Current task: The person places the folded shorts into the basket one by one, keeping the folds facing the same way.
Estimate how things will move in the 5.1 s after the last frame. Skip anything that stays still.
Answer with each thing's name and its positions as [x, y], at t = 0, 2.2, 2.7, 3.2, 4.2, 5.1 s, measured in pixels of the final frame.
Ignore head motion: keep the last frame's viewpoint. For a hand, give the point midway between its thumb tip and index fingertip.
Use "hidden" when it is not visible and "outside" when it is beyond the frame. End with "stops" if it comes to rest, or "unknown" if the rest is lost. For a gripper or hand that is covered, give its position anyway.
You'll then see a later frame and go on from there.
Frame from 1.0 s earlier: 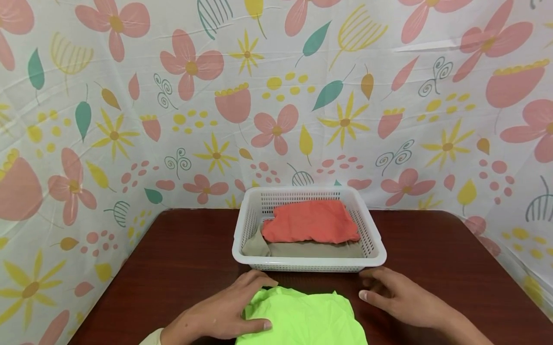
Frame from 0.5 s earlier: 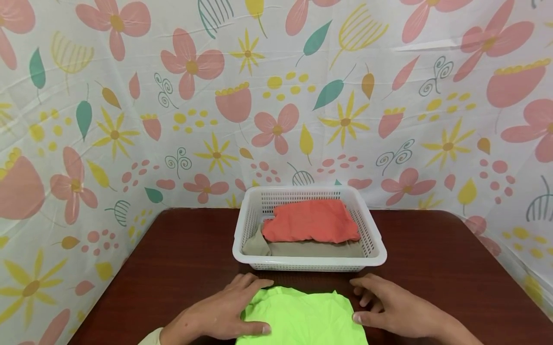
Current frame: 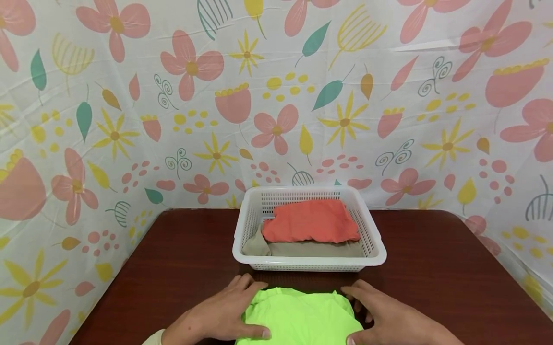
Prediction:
left hand: [277, 308] [279, 321] stops

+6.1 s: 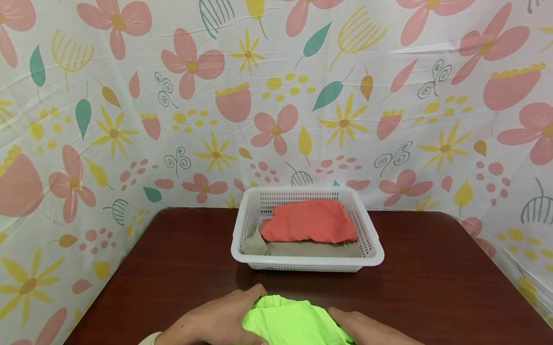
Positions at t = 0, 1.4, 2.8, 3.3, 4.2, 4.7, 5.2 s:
neon green folded shorts: [296, 329] [298, 325] [302, 316] [301, 308] [303, 293] [302, 276] [301, 261]
left hand: [277, 326] [277, 321] [276, 299] [275, 286] [273, 271] [274, 255] [274, 243]
right hand: [331, 337] [334, 326] [341, 304] [339, 294] [342, 275] [344, 263] [341, 248]

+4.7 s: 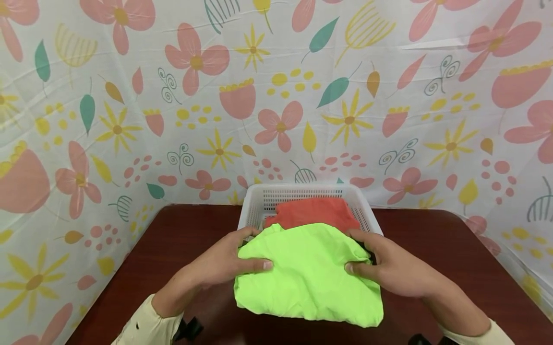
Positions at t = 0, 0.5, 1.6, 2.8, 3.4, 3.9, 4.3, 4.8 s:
neon green folded shorts: [308, 274] [306, 260] [301, 229] [296, 208] [295, 209] [298, 211] stops
left hand: [279, 253] [279, 241] [277, 213] [276, 197] [275, 198] [278, 203] [278, 203] [280, 208]
right hand: [350, 262] [346, 247] [338, 218] [330, 197] [330, 197] [332, 197] stops

